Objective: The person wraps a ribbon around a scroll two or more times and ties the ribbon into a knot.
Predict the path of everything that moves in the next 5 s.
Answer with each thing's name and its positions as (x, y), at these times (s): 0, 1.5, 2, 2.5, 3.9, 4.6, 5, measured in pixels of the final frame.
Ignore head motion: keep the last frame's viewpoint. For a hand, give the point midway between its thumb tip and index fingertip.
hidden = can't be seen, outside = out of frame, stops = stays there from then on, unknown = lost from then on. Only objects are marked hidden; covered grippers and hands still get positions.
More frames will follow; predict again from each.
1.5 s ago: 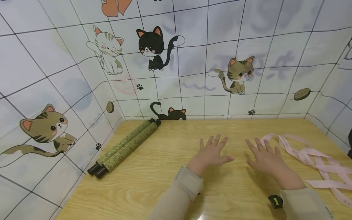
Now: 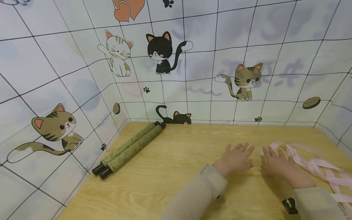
pink ribbon: (320, 167) hidden (318, 168) (315, 169) (326, 176) (329, 179) (320, 173)
left hand: (258, 156) (270, 160) (270, 164) (263, 167) (247, 156) (219, 153) (208, 152)

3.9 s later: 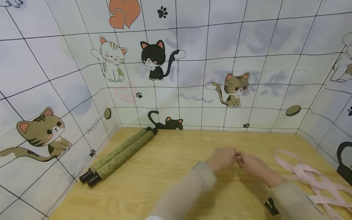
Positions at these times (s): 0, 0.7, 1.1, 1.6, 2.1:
pink ribbon: (304, 174) (308, 177) (300, 172) (238, 162) (236, 165)
left hand: (237, 159) (210, 156) (199, 156) (179, 154) (156, 155)
right hand: (239, 160) (237, 165) (237, 165) (245, 166) (255, 168)

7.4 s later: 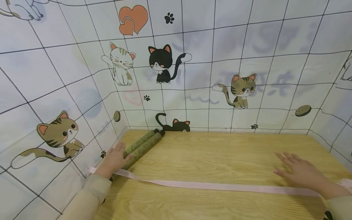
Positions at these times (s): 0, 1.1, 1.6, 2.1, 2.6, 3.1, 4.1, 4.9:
green patterned scroll with black ends: (134, 153) (136, 152) (135, 151) (136, 152) (140, 152) (146, 153) (165, 151) (184, 151)
right hand: (277, 160) (246, 163) (239, 162) (233, 162) (229, 161) (229, 162) (220, 164) (215, 166)

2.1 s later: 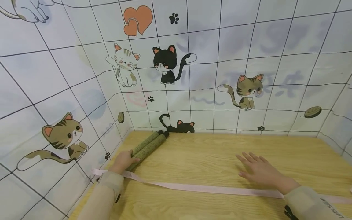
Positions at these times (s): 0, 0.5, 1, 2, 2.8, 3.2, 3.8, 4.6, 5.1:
green patterned scroll with black ends: (140, 153) (145, 154) (151, 154) (170, 153) (189, 153) (197, 154) (214, 156) (224, 163) (223, 163)
left hand: (138, 156) (143, 155) (149, 155) (169, 155) (187, 155) (196, 158) (214, 159) (219, 157) (213, 161)
right hand: (240, 165) (236, 164) (235, 165) (226, 167) (221, 168) (219, 167) (230, 162) stops

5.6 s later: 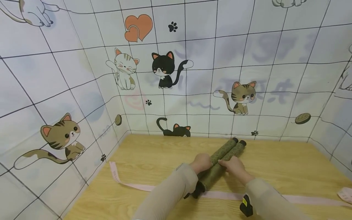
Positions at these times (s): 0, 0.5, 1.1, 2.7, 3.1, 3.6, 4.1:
green patterned scroll with black ends: (218, 164) (219, 164) (222, 170) (226, 190) stops
pink ribbon: (225, 196) (225, 196) (225, 196) (249, 198) (250, 196) (245, 193) (248, 186)
left hand: (211, 165) (215, 166) (217, 172) (211, 197) (211, 197) (207, 191) (203, 181)
right hand: (225, 164) (229, 157) (234, 159) (242, 195) (243, 195) (243, 193) (240, 187)

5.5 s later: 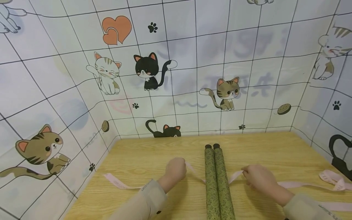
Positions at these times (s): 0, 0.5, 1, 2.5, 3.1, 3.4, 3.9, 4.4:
pink ribbon: (234, 177) (234, 172) (233, 166) (228, 153) (223, 146) (222, 145) (215, 145) (216, 146)
left hand: (184, 167) (193, 151) (197, 144) (215, 136) (229, 132) (232, 134) (221, 128) (219, 128)
right hand: (244, 172) (240, 156) (236, 146) (227, 126) (219, 112) (218, 111) (229, 132) (218, 137)

